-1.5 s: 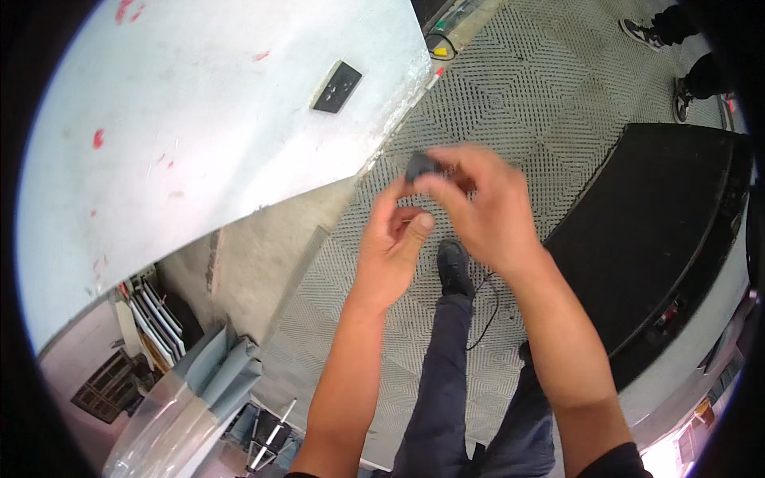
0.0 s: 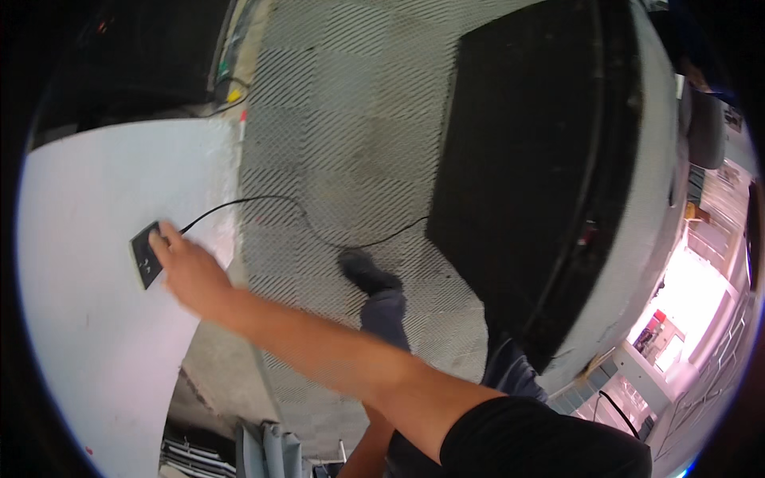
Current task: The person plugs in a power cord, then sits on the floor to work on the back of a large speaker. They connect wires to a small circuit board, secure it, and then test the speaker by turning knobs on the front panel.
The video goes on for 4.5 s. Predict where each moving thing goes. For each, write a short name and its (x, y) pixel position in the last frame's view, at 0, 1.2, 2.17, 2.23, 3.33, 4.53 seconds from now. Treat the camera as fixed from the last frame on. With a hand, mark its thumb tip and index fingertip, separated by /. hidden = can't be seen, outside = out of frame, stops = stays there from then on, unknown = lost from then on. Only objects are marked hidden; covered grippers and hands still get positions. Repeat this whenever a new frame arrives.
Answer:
black power cord with plug: (293, 203) (305, 223) stops
small green circuit board with black faceplate: (585, 238) (583, 235) (576, 231) (569, 232) (556, 225) (558, 210)
gray cable with red-taped end: hidden (583, 231) (583, 231) (583, 231) (583, 231) (567, 231)
left hand: (424, 373)/(415, 366) (575, 272)/(573, 261) (564, 256)/(558, 257) (560, 255)/(554, 256) (545, 247)/(539, 246) (554, 237)/(550, 236)
right hand: (173, 276)/(162, 243) (663, 121)/(661, 108) (663, 121)/(661, 107) (663, 121)/(661, 107) (661, 122)/(659, 108) (658, 125)/(657, 109)

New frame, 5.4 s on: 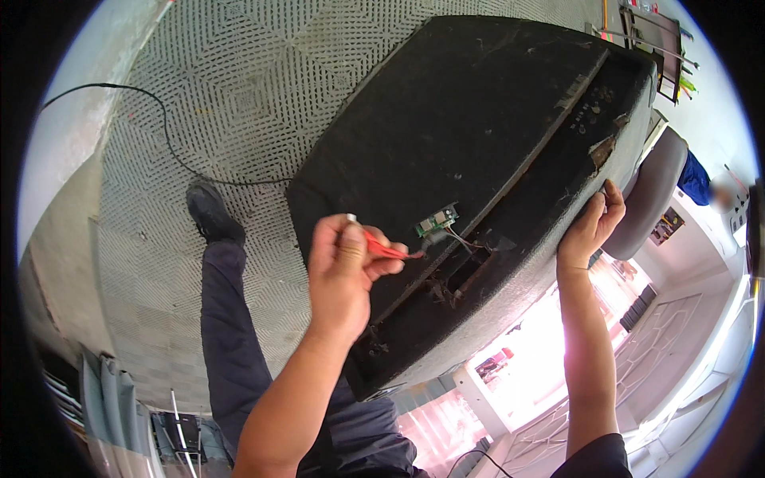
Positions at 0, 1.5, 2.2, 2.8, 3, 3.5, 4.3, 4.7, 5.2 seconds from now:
gray cable with red-taped end: (394, 252) (240, 263) (678, 152) (631, 106) (622, 99) (592, 78) (561, 98) (511, 118) (476, 104)
right hand: (599, 195)/(607, 182) (579, 191)/(591, 179) (537, 206)/(561, 189) (539, 228)/(549, 224) (545, 233)/(553, 229) (576, 243)/(577, 236) (543, 223)/(552, 221) (399, 254)/(413, 274) (454, 218)/(446, 239)

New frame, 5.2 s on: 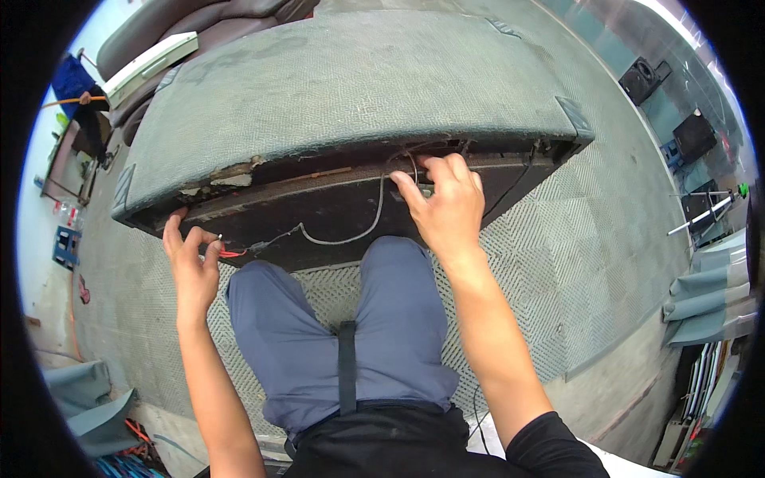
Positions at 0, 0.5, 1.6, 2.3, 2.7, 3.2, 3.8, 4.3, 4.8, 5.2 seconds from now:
gray cable with red-taped end: (313, 238) (312, 238) (330, 267) (349, 243) (340, 270) (336, 266) (351, 258) (338, 321) (440, 290) (421, 267)
left hand: (214, 245)/(206, 243) (214, 246)/(206, 244) (216, 248)/(210, 249) (275, 273)/(273, 268) (284, 290)/(282, 286) (286, 300)/(285, 298) (292, 300)/(291, 298) (307, 304)/(305, 300) (396, 297)/(395, 294) (387, 250)/(377, 229)
right hand: (404, 176)/(423, 166) (427, 153)/(428, 162) (513, 262)/(502, 246) (456, 172)/(474, 155) (437, 154)/(440, 141) (437, 182)/(467, 150) (449, 185)/(473, 139) (450, 202)/(465, 165) (398, 314)/(413, 300) (453, 286)/(459, 279)

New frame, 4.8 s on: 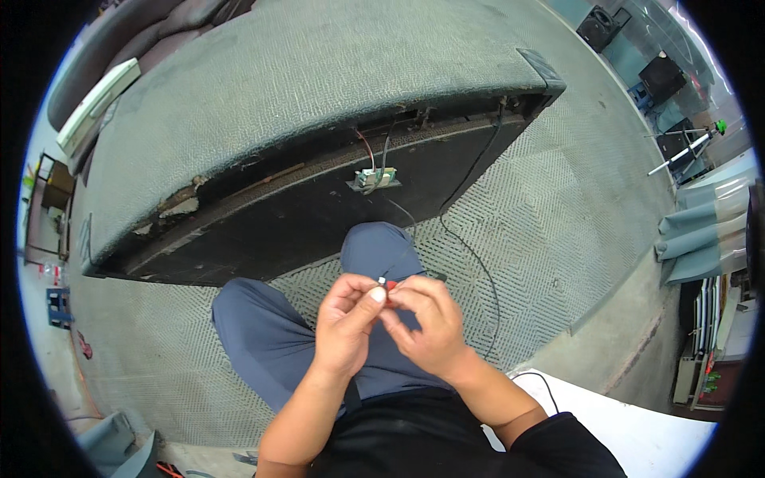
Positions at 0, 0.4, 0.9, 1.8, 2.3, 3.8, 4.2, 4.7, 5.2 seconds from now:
small green circuit board with black faceplate: (375, 179) (375, 179) (385, 176) (379, 189) (375, 187) (360, 183) (356, 183) (353, 186) (357, 193)
gray cable with red-taped end: (421, 275) (396, 254) (473, 236) (399, 242) (395, 247) (401, 241) (397, 250) (392, 250) (404, 245)
left hand: (375, 291)/(375, 287) (358, 243)/(344, 222) (363, 201)/(360, 192) (336, 192)/(334, 180) (348, 208)/(342, 196) (356, 203)/(346, 193) (350, 200)/(343, 191) (343, 202)/(332, 189) (340, 204)/(330, 188)
right hand: (382, 308)/(393, 291) (434, 267)/(439, 259) (570, 238)/(574, 232) (459, 219)/(462, 207) (430, 212)/(431, 199) (381, 173)/(371, 159) (378, 177)/(374, 165) (383, 176)/(378, 165) (401, 176)/(394, 154)

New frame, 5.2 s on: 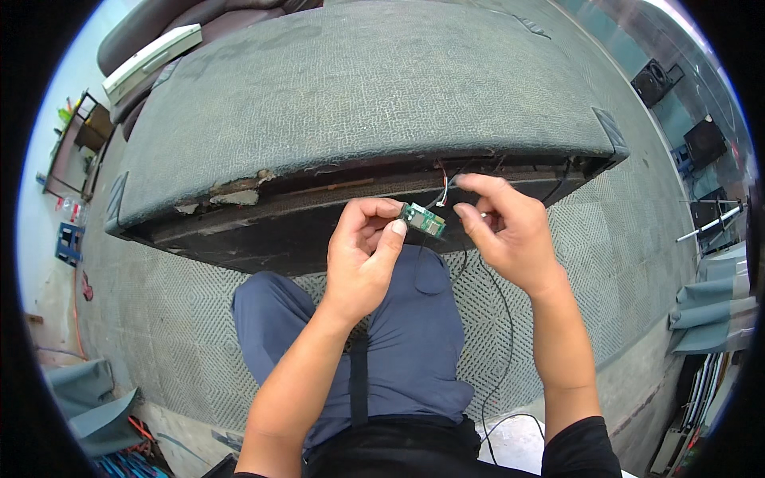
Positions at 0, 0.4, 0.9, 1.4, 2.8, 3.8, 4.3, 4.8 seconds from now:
small green circuit board with black faceplate: (423, 221) (416, 230) (397, 237) (362, 284) (375, 321) (375, 271) (382, 240) (378, 240)
gray cable with red-taped end: (454, 280) (451, 279) (449, 271) (422, 275) (427, 266) (448, 261) stops
left hand: (400, 226)/(393, 208) (389, 230)/(388, 212) (358, 231)/(359, 212) (330, 258)/(329, 245) (371, 327)/(376, 291) (362, 264)/(367, 225) (380, 248)/(365, 209) (386, 248)/(362, 214)
right hand: (465, 212)/(464, 188) (449, 199)/(451, 187) (447, 208)/(448, 197) (457, 203)/(456, 194) (449, 198)/(451, 188) (446, 204)/(447, 196) (453, 199)/(451, 190) (449, 205)/(448, 195)

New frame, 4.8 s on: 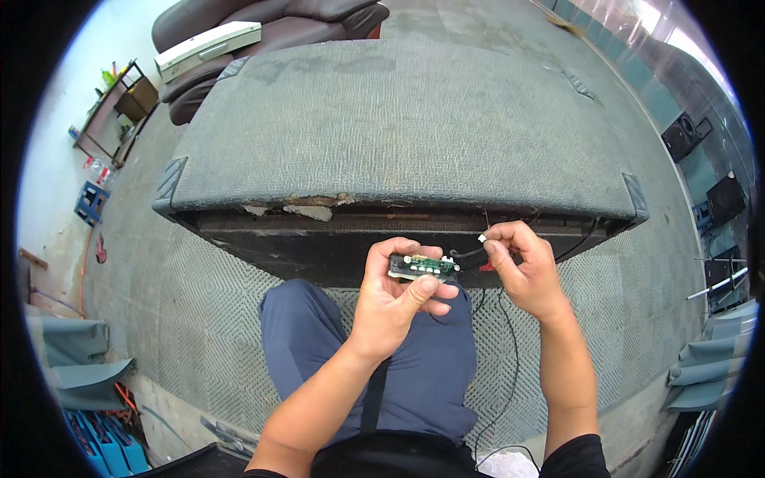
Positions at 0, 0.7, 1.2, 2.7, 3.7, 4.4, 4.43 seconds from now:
small green circuit board with black faceplate: (423, 268) (432, 252) (444, 259) (457, 258) stops
gray cable with red-taped end: (480, 299) (477, 309) (475, 313) stops
left hand: (430, 276)/(411, 242) (429, 268)/(420, 224) (433, 256)/(440, 231) (444, 252)/(447, 235) (450, 254)/(446, 235) stops

